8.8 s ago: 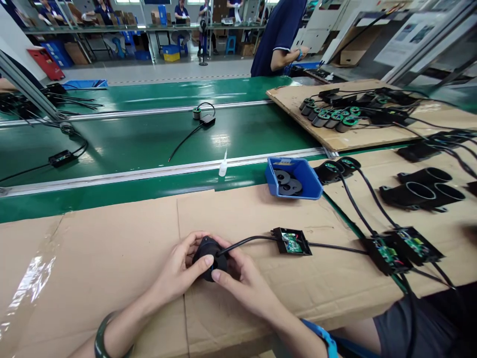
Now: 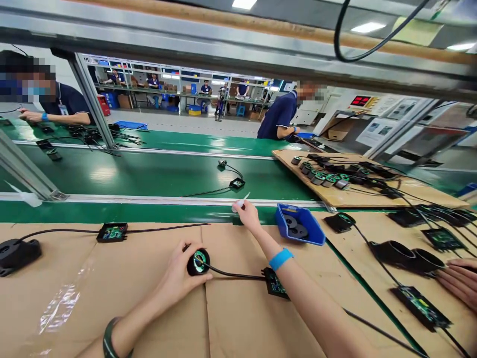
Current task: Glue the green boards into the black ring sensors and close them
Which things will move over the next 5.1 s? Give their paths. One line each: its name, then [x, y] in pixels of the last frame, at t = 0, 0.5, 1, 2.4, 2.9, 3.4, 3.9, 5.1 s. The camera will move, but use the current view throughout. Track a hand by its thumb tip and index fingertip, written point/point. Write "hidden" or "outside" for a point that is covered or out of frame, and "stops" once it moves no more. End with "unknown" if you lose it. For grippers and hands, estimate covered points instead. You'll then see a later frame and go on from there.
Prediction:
black ring sensor with cable and open circuit box: [198, 263] [200, 268] [200, 269] [201, 278] stops
small white glue bottle: [240, 205] [240, 269] [254, 250] [261, 281] [245, 282] [231, 282] stops
left hand: [207, 275]/[207, 250] [217, 288]/[211, 259] [215, 287]/[210, 260] [204, 278]/[210, 271] stops
right hand: [231, 201]/[232, 201] [221, 279]/[230, 277] [245, 255]/[242, 256] [266, 274]/[256, 271] [238, 283]/[238, 275] [224, 285]/[224, 273] stops

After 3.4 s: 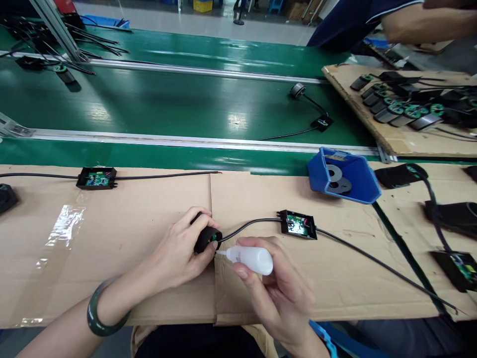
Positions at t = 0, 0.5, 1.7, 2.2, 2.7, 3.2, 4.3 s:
black ring sensor with cable and open circuit box: [208, 240] [208, 238] [208, 238] [209, 243] [218, 254] [219, 256] [216, 249]
small white glue bottle: [250, 259] [248, 259] [249, 256] [313, 246] [268, 270] [266, 271] [311, 249]
left hand: [212, 241]/[220, 232] [212, 240]/[220, 231] [212, 239]/[219, 230] [226, 270]/[221, 236] [233, 303]/[229, 245] [231, 313]/[230, 248] [232, 289]/[227, 237]
right hand: [238, 259]/[240, 246] [235, 258]/[236, 246] [236, 254]/[239, 244] [320, 246]/[299, 230] [252, 270]/[258, 252] [251, 267]/[254, 251] [304, 247]/[298, 229]

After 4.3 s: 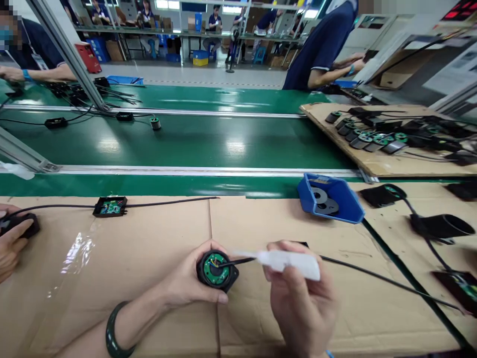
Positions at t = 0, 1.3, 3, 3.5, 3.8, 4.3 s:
black ring sensor with cable and open circuit box: [216, 271] [235, 247] [238, 252] [240, 248] [238, 249] [239, 259]
small white glue bottle: [289, 264] [251, 171] stops
flat black ring cover: hidden hidden [224, 235] [229, 242] [231, 237] [229, 269]
left hand: [231, 309]/[226, 259] [229, 249]/[226, 221] [229, 248]/[229, 223] [227, 249]/[237, 232] [232, 246]/[234, 219] [232, 280]/[219, 241]
right hand: [286, 263]/[281, 248] [299, 172]/[302, 168] [263, 251]/[259, 252] [264, 253]/[262, 258] [248, 275]/[256, 257] [243, 277]/[242, 250]

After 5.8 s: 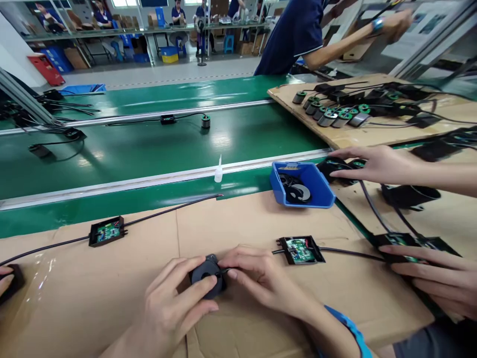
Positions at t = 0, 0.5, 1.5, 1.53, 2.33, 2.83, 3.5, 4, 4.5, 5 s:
black ring sensor with cable and open circuit box: [208, 277] [208, 276] [208, 276] [208, 276] [221, 286] [224, 295] [231, 291] [231, 277] [223, 287] [223, 289]
flat black ring cover: [206, 279] [207, 277] [208, 277] [208, 277] [224, 290] [226, 298] [232, 293] [232, 278] [224, 288] [224, 291]
left hand: [212, 296]/[214, 280] [208, 294]/[213, 282] [212, 292]/[215, 286] [212, 289]/[215, 285] [222, 300]/[223, 265] [221, 287]/[228, 254] unknown
right hand: [229, 272]/[216, 268] [230, 271]/[216, 270] [223, 299]/[209, 289] [224, 300]/[210, 289] [237, 293]/[219, 255] [238, 300]/[222, 261] [262, 221]/[251, 221] [283, 213]/[253, 216] [230, 296]/[221, 269] [235, 291]/[223, 263]

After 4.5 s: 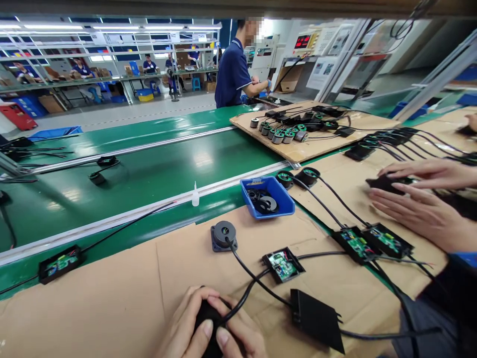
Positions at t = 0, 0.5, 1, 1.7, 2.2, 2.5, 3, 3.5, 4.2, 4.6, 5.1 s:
black ring sensor with cable and open circuit box: [209, 323] [209, 325] [209, 329] [210, 333] [193, 318] stops
flat black ring cover: [209, 324] [210, 327] [209, 331] [211, 335] [192, 315] stops
left hand: [210, 317]/[219, 297] [207, 310]/[214, 296] [210, 313]/[218, 303] [212, 325]/[221, 307] [198, 298]/[204, 306] [196, 304]/[204, 302] [199, 307]/[204, 304] [211, 256]/[216, 243] [223, 244]/[226, 230] stops
right hand: [217, 332]/[205, 301] [217, 324]/[204, 294] [217, 325]/[205, 295] [217, 331]/[203, 302] [241, 236]/[237, 235] [226, 233]/[221, 225] outside/[187, 340] [230, 237]/[218, 233] [229, 241]/[213, 230] stops

